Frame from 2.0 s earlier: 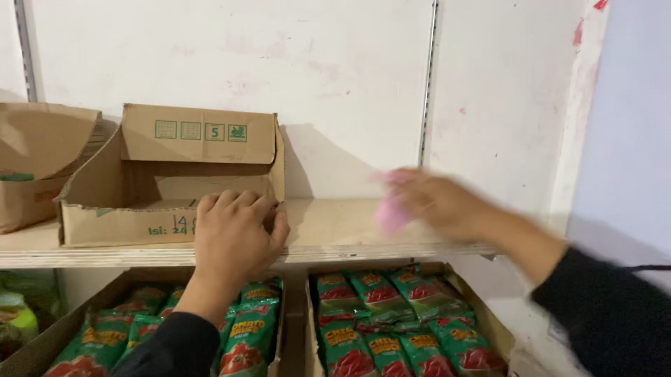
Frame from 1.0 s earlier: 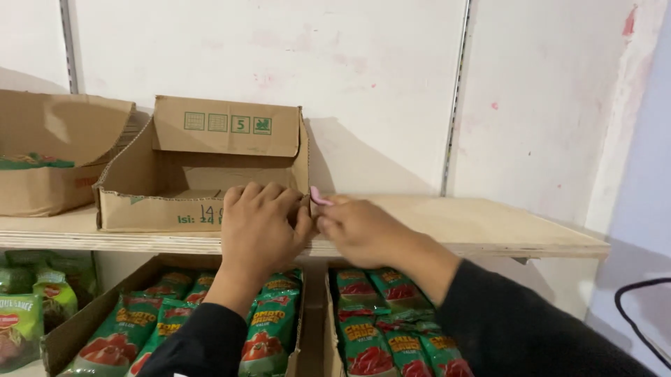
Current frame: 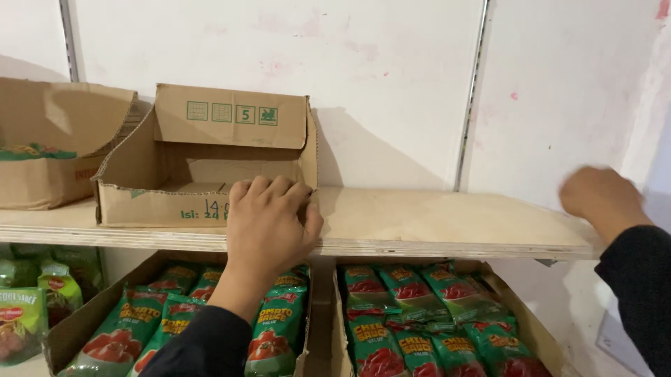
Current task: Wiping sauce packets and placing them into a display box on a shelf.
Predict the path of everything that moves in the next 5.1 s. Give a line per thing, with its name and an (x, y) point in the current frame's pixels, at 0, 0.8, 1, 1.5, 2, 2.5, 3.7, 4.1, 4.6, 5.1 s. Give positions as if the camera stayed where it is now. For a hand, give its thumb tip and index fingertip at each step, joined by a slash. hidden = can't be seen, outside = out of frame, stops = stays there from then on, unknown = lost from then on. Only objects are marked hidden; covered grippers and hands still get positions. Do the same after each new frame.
pink cloth: (415, 205) (405, 198) (495, 204) (400, 172) (379, 199) hidden hidden (447, 144) (481, 193) (432, 164)
right hand: (576, 190)/(584, 201) (401, 201)/(403, 205) (498, 205)/(506, 213) (396, 187)/(390, 167) (399, 205)/(375, 206) (420, 184)/(403, 180) (480, 198)/(495, 208) (460, 167)/(442, 143) (484, 201)/(505, 213) (463, 176)/(426, 187)

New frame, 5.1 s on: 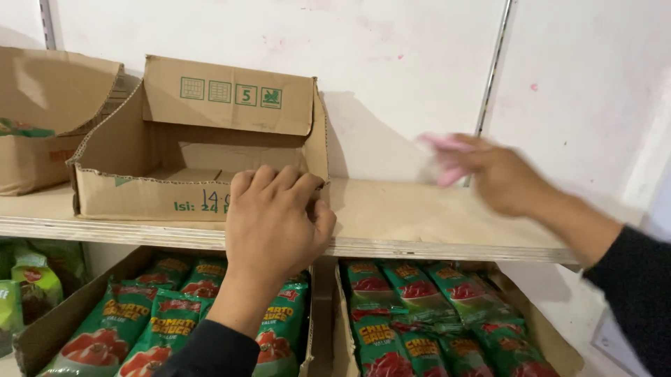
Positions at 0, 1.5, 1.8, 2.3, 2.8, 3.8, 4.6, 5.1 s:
pink cloth: (447, 157) (404, 182) (547, 189) (502, 170) (379, 244) (223, 240) (418, 251) (429, 240)
empty cardboard display box: (208, 142) (208, 142) (208, 142) (208, 142) (208, 142) (298, 161) (498, 177) (516, 178)
left hand: (316, 196)/(310, 186) (319, 206)/(317, 186) (315, 196)/(310, 188) (333, 199)/(326, 163) (371, 272)/(360, 235) (257, 218)/(211, 227) (428, 244)/(408, 200) (435, 241)/(419, 198)
right hand: (481, 171)/(439, 182) (426, 204)/(430, 211) (567, 198)/(563, 195) (537, 179)/(506, 160) (400, 259)/(374, 209) (363, 240)/(403, 208) (568, 251)/(605, 228) (570, 245)/(614, 228)

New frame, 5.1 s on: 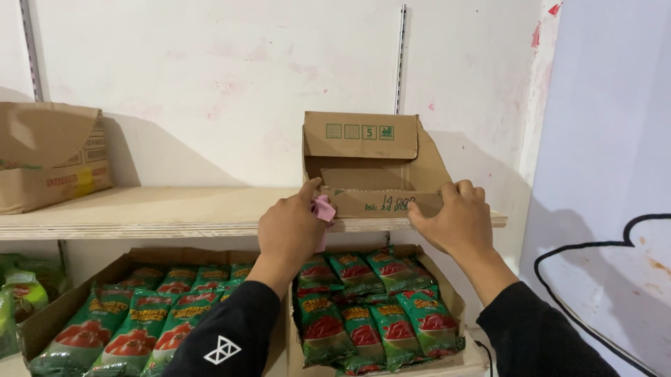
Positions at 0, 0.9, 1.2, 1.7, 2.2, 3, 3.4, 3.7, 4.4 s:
pink cloth: (323, 208) (338, 210) stops
empty cardboard display box: (371, 168) (378, 165) (380, 166) (385, 166) stops
left hand: (323, 206)/(317, 185) (335, 208)/(333, 176) (329, 217)/(333, 179) (329, 221)/(335, 179) (328, 216)/(337, 177) stops
right hand: (411, 206)/(442, 195) (426, 203)/(450, 183) (425, 205)/(450, 184) (429, 205)/(453, 189) (429, 205)/(455, 184) (428, 202)/(455, 181) stops

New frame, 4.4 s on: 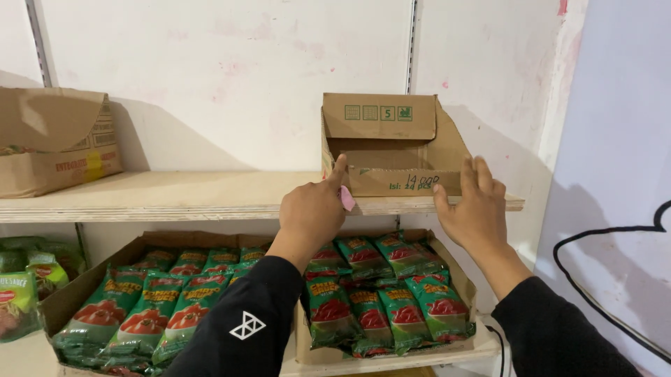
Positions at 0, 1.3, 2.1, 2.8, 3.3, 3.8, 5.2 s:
pink cloth: (346, 198) outside outside outside outside outside outside
left hand: (333, 202)/(341, 158) outside outside outside outside outside outside
right hand: (438, 189)/(466, 164) outside outside outside outside outside outside

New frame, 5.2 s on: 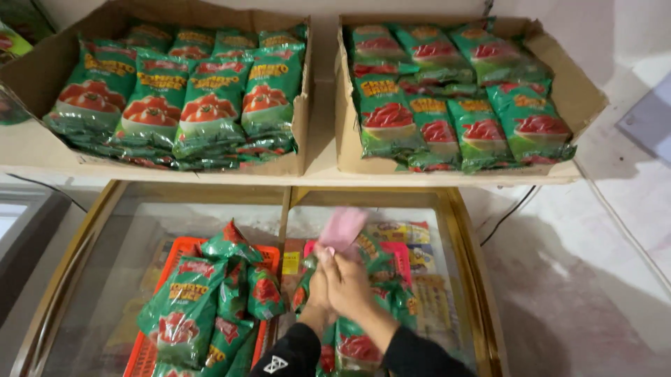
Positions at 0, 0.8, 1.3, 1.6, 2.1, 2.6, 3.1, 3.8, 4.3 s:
pink cloth: (342, 228) (350, 245) (392, 219) (360, 215) (373, 253) (353, 252) (331, 250) (342, 306) hidden
green chili sauce packet: (363, 252) (356, 259) (363, 261) (336, 261) (348, 249) (341, 237) (368, 250) (374, 282) (363, 253)
left hand: (322, 253)/(341, 254) (341, 253)/(352, 254) (343, 254)/(350, 258) (334, 250)/(339, 253) (320, 246)/(330, 247) (329, 241)/(328, 225) (373, 271)/(381, 258) (348, 249)/(358, 265) (339, 224)/(337, 243)
right hand: (324, 258)/(315, 247) (347, 243)/(340, 238) (383, 225)/(377, 221) (336, 240)/(333, 229) (386, 223)/(383, 212) (358, 253)/(345, 270) (386, 218)/(361, 240) (380, 261)/(363, 248) (379, 230)/(384, 244)

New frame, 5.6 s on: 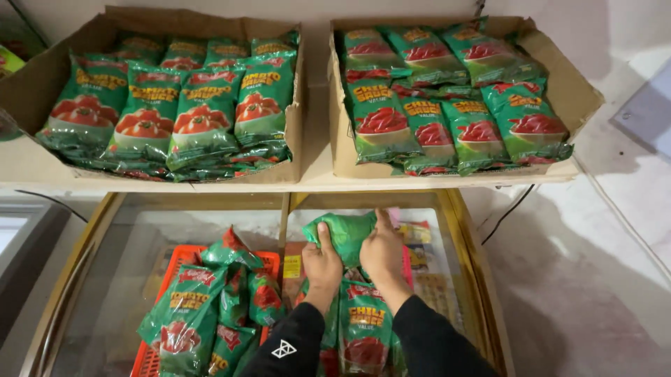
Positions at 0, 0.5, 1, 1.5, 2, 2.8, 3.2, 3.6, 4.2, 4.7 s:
pink cloth: (393, 218) (347, 211) (381, 229) (381, 241) (349, 217) (364, 229) (351, 257) (341, 255) (342, 272) (339, 314)
green chili sauce packet: (346, 236) (342, 228) (349, 238) (352, 242) (338, 226) (346, 243) (343, 242) (342, 234) (367, 239) (362, 281)
left hand: (324, 224)/(338, 246) (323, 225)/(327, 252) (327, 221)/(332, 240) (336, 222)/(338, 248) (320, 226)/(330, 243) (321, 254)/(339, 262) (319, 250)/(344, 256) (322, 230)/(335, 249) (336, 224)/(351, 247) (353, 267)/(354, 286)
right hand: (376, 230)/(375, 206) (336, 252)/(329, 226) (385, 225)/(375, 210) (385, 239)/(391, 235) (344, 252)/(339, 241) (359, 270)/(355, 246) (350, 285)/(354, 253) (345, 266)/(346, 230) (369, 261)/(378, 244) (376, 258)/(379, 289)

